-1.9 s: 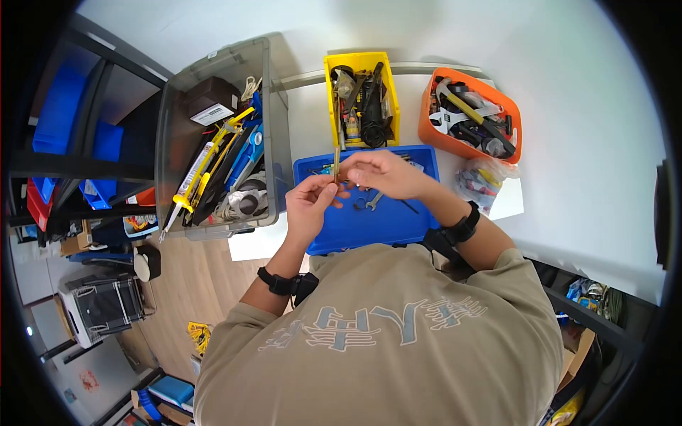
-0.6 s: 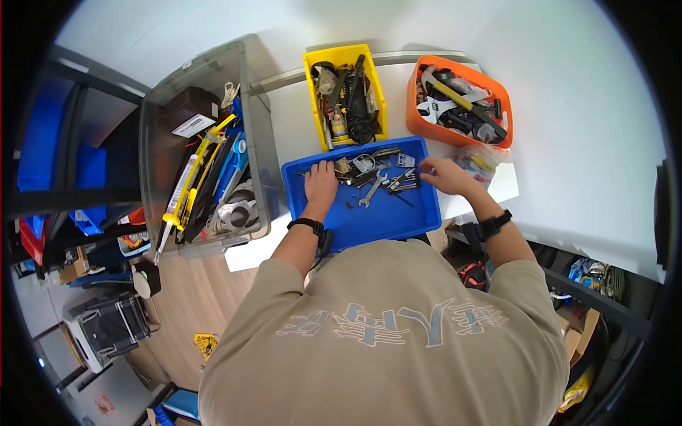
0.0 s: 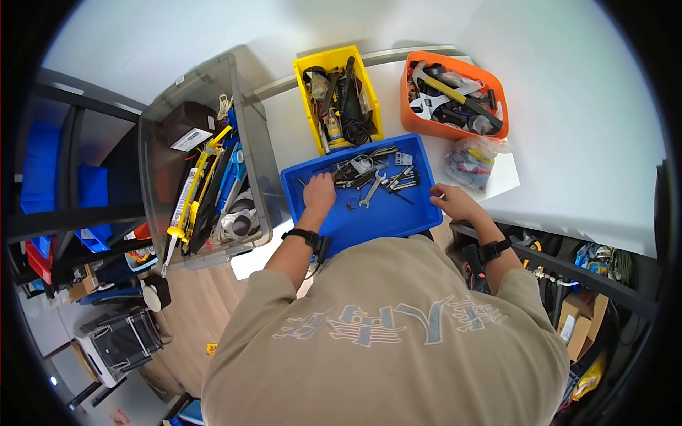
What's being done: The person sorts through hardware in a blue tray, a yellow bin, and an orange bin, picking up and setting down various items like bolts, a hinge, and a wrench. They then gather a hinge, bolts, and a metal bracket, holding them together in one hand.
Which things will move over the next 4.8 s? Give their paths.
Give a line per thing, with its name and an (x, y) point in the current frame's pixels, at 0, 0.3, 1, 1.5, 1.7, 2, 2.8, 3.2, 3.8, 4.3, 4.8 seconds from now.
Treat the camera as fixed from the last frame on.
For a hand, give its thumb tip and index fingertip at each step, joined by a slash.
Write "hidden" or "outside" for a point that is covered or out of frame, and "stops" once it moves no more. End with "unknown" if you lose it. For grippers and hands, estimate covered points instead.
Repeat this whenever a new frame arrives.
stack of brass hinges: (335, 177) (347, 205) (357, 209) (344, 207) (342, 206) (345, 205) (364, 173) (397, 164) (449, 146) (443, 139) (454, 139)
brass hinge plate: hidden hidden hidden hidden hidden hidden (403, 170) (470, 120) hidden hidden hidden
brass hinge plate: hidden hidden hidden hidden hidden hidden hidden hidden (453, 138) (462, 108) hidden
thin silver pin: hidden (353, 191) (366, 188) (440, 112) (452, 114) hidden hidden hidden hidden hidden hidden
left hand: (331, 185)/(328, 181) (352, 209)/(352, 204) (362, 209)/(363, 203) (347, 214)/(349, 205) (344, 214)/(345, 205) (348, 212)/(349, 201) (366, 180)/(368, 173) (399, 168)/(397, 163) (448, 152)/(446, 148) (444, 140)/(443, 139) (453, 140)/(449, 138)
right hand: (433, 200)/(432, 193) (400, 201)/(397, 189) (384, 193)/(382, 186) (449, 118)/(447, 115) (458, 117)/(457, 116) (438, 124)/(436, 120) (411, 171)/(411, 170) (475, 121)/(474, 118) (479, 140)/(468, 128) (467, 107)/(462, 100) (467, 126)/(455, 118)

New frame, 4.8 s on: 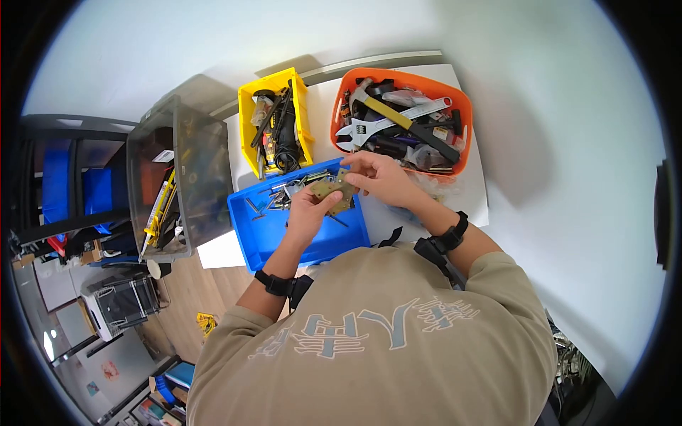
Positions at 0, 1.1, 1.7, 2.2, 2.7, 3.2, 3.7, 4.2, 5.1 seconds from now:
stack of brass hinges: (334, 192) (327, 192) (361, 110) hidden hidden hidden hidden hidden hidden
small open-end wrench: (308, 212) (308, 212) (308, 212) (312, 206) (312, 211) (275, 204) (288, 115) (293, 118) (293, 118)
left hand: (337, 191)/(339, 186) (322, 189)/(320, 183) (306, 217)/(297, 208) (312, 218)/(304, 207) (309, 217)/(306, 213) (270, 214)/(272, 209) (211, 232)/(214, 224) (200, 250)/(202, 240) unknown
right hand: (351, 177)/(345, 164) (345, 146)/(344, 132) (369, 113)/(372, 104) (387, 161)/(386, 149) (403, 192)/(403, 182) (290, 236)/(292, 230) (278, 136)/(288, 137) (316, 187)/(317, 181) (336, 216)/(335, 203)

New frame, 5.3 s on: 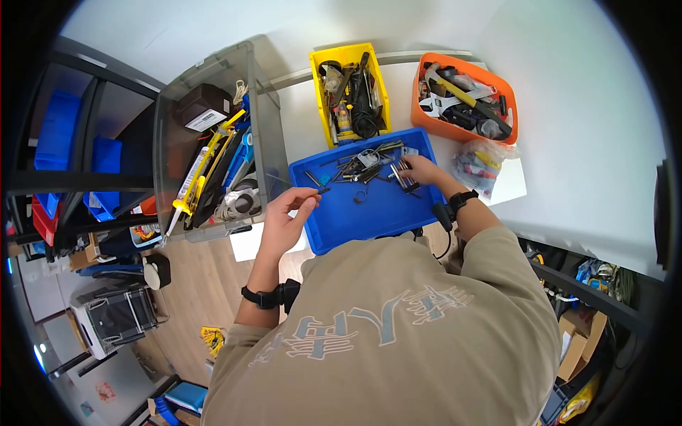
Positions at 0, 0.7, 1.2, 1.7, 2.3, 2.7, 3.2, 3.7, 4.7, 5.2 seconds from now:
set of metal bits in black holder: (405, 176) (370, 175) (403, 168) (463, 156) (489, 109) stops
left hand: (313, 200)/(315, 192) (360, 192)/(359, 185) (403, 191)/(400, 172) (468, 182)/(471, 124) (475, 151)/(465, 112) (465, 157)/(455, 138) (459, 168)/(451, 151) (415, 186)/(413, 175) (394, 190)/(386, 180) (363, 208)/(347, 197)
right hand: (401, 176)/(402, 168) (373, 162)/(367, 168) (409, 169)/(409, 171) (475, 151)/(474, 159) (498, 106)/(497, 109) (495, 108)/(494, 107) (495, 108)/(493, 100) (490, 81)/(486, 77) (468, 135)/(464, 126) (413, 193)/(404, 179)

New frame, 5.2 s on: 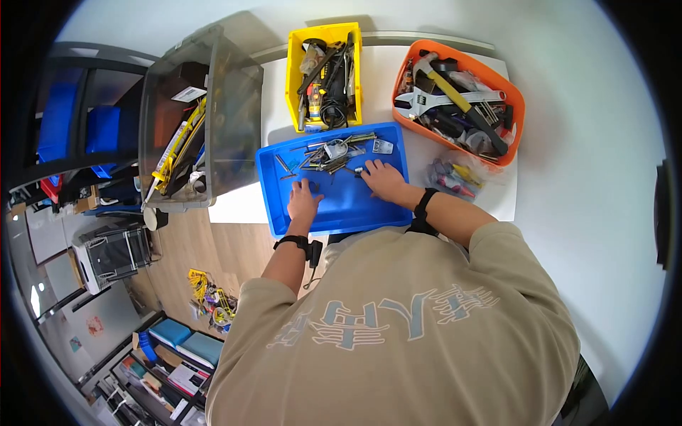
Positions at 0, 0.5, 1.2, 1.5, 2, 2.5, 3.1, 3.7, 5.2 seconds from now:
small dark ring clip: hidden hidden (295, 184) (274, 187) (346, 117) hidden hidden hidden hidden
thin black rod: (374, 194) (366, 199) (380, 202) (388, 203) (402, 206) (464, 206) (420, 177) (434, 157) (416, 150)
left hand: (321, 197)/(307, 183) (327, 191)/(321, 176) (293, 194)/(296, 176) (275, 196)/(277, 174) (348, 121)/(346, 112) (379, 139)/(373, 121) (422, 187)/(414, 175) (432, 170)/(433, 177) (416, 170)/(420, 170)
right hand: (375, 192)/(368, 176) (378, 191)/(375, 186) (374, 207)/(372, 204) (375, 205)/(374, 201) (406, 197)/(408, 190) (477, 197)/(475, 187) (426, 181)/(425, 168) (452, 175)/(446, 162) (465, 165)/(462, 148)

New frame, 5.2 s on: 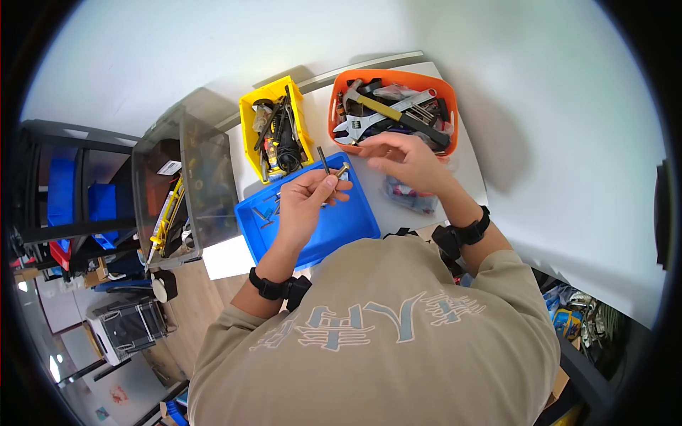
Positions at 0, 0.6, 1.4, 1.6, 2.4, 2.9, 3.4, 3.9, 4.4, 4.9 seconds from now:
thin black rod: (324, 162) (360, 158) hidden hidden hidden hidden hidden hidden hidden hidden
short brass bolt: (342, 170) (408, 130) (484, 159) (468, 154) hidden hidden hidden hidden hidden hidden
bunch of brass anchor bolts: hidden hidden hidden hidden (319, 175) (319, 175) (331, 180) (324, 186) (296, 191) (182, 235)
silver bolt: hidden hidden hidden hidden hidden hidden hidden hidden (330, 216) (278, 238)
left hand: (331, 178)/(338, 177) (354, 169)/(352, 163) (379, 153)/(379, 150) (365, 149)/(366, 146) (318, 199)/(305, 178) (327, 193)/(321, 178) (337, 193)/(329, 181) (333, 199)/(324, 197) (311, 185)/(319, 190) (232, 205)/(266, 208)
right hand: (374, 160)/(369, 147) (409, 131)/(408, 126) (494, 161)/(489, 156) (458, 150)/(458, 149) (425, 162)/(427, 156) (427, 183)/(428, 175) (426, 188)/(428, 181) (426, 187)/(427, 180) (338, 211)/(336, 200) (282, 207)/(283, 208)

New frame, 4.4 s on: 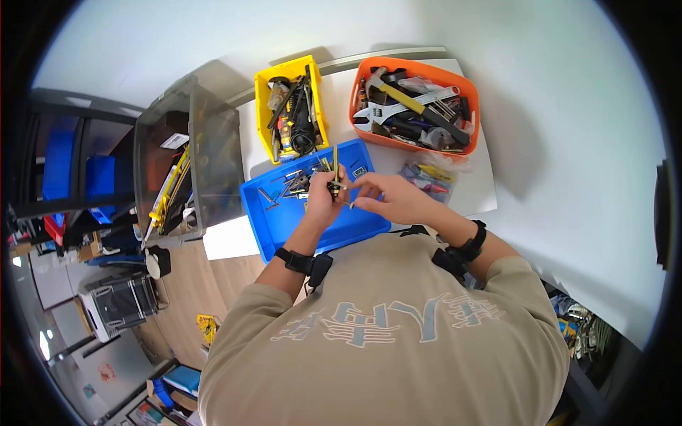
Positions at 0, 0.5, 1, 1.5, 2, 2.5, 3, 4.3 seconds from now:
bunch of brass anchor bolts: (335, 177) (201, 219) (138, 240) (127, 241) (119, 242) (117, 238) (126, 228) (149, 245)
thin metal strip: hidden (291, 195) (307, 146) (297, 102) (262, 105) hidden hidden hidden
silver bolt: (348, 204) (296, 224) (214, 236) (197, 234) (194, 235) (198, 227) (205, 203) (246, 230)
left hand: (332, 170)/(340, 176) (247, 184)/(285, 191) (179, 206)/(197, 211) (167, 210)/(183, 214) (167, 209)/(182, 214) (165, 204)/(180, 207) (171, 195)/(184, 190) (213, 192)/(251, 192)
right hand: (362, 201)/(359, 188) (304, 191)/(304, 192) (311, 151)/(316, 149) (296, 102)/(301, 104) (261, 106)/(265, 104) (201, 217)/(204, 212) (213, 204)/(214, 196) (231, 202)/(230, 188)

